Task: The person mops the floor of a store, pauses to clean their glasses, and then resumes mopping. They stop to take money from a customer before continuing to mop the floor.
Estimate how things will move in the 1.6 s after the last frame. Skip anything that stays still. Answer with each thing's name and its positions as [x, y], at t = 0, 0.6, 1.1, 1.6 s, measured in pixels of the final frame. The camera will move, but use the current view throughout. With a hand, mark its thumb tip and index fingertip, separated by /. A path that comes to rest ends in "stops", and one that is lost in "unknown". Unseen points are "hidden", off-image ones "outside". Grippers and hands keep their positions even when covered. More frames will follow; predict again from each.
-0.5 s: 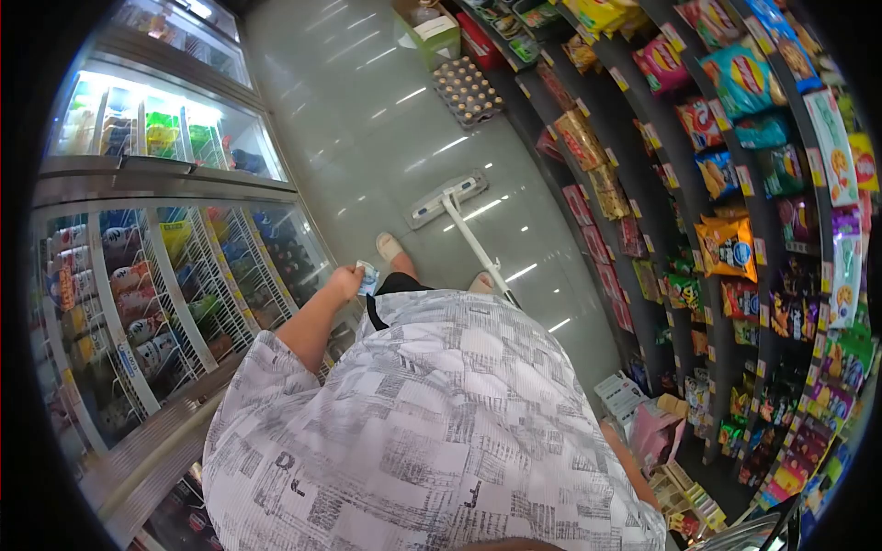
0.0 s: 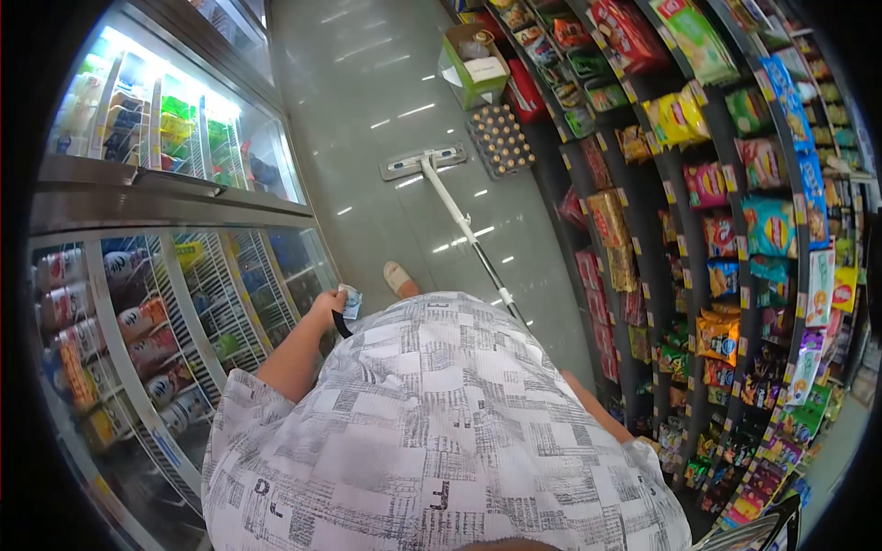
white flat mop: [459, 218] [415, 92] outside outside
folded blue banknote: [351, 302] [306, 189] [282, 89] [274, 30]
left hand: [345, 289]/[344, 297] [298, 176]/[298, 187] [275, 139]/[275, 152] [271, 23]/[267, 33]
right hand: [545, 366]/[549, 376] [481, 199]/[489, 222] [452, 48]/[468, 75] outside

